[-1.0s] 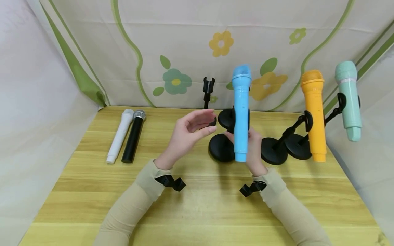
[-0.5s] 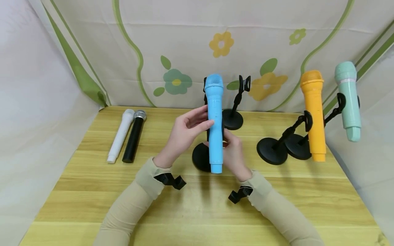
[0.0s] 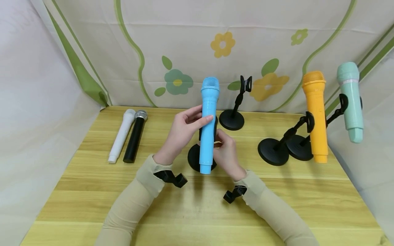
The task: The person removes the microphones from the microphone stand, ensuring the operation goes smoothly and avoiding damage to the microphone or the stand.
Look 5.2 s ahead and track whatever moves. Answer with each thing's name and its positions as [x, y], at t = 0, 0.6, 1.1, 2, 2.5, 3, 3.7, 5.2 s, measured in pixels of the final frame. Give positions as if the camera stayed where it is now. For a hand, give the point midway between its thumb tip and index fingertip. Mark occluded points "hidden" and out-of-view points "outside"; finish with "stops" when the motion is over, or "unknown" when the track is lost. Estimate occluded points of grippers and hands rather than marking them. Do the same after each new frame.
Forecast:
blue microphone: [208, 126] [207, 125] [208, 126] [208, 116] [208, 109] stops
left hand: [209, 111] [208, 111] [208, 110] [210, 99] [210, 93] [209, 93] [208, 98] [210, 100]

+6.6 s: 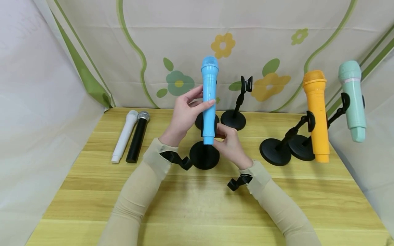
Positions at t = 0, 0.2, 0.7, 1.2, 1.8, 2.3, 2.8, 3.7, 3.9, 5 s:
blue microphone: [209, 100] [209, 99] [209, 96] [209, 95] [209, 96] [209, 96] [209, 96] [209, 90] [209, 88] [209, 74]
left hand: [210, 92] [210, 90] [210, 87] [209, 86] [209, 94] [208, 100] [208, 103] [208, 96] [209, 93] [207, 84]

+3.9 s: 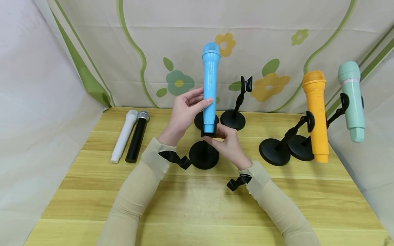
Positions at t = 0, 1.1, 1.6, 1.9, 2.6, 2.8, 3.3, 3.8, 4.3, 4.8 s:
blue microphone: [210, 87] [210, 74] [196, 65] [192, 68] [184, 79] [182, 84] [180, 101] [176, 111] [171, 115] [162, 124]
left hand: [209, 93] [208, 84] [196, 78] [191, 80] [182, 88] [180, 92] [178, 105] [175, 115] [168, 119] [157, 127]

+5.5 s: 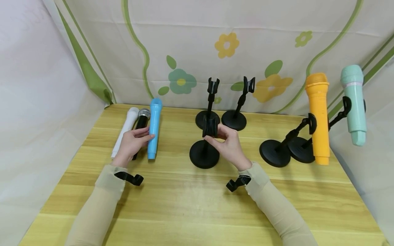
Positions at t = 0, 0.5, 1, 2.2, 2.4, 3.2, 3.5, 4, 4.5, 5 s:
left hand: [150, 132] [149, 134] [151, 135] [150, 136] [149, 130] [181, 117] [197, 121] [211, 125] stops

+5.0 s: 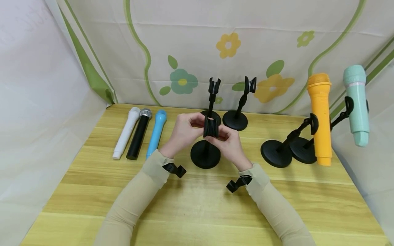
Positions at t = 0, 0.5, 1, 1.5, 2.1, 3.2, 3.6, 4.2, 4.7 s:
left hand: [211, 125] [212, 125] [210, 127] [211, 129] [211, 129] [213, 129] [210, 134] [211, 138] [212, 138]
right hand: [208, 135] [208, 135] [207, 135] [208, 135] [208, 135] [207, 140] [207, 143] stops

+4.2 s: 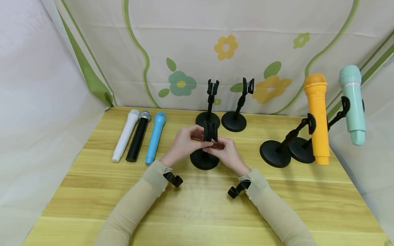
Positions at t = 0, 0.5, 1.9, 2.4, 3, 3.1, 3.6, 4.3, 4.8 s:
black microphone stand: [207, 146] [207, 146] [229, 129] [232, 129] [253, 123] [256, 121] [266, 110] stops
left hand: [211, 140] [211, 139] [232, 119] [236, 119] [254, 114] [253, 114] [240, 122] [237, 124] [243, 126]
right hand: [205, 146] [206, 146] [227, 130] [231, 129] [251, 122] [254, 120] [266, 109] [268, 112] [261, 131]

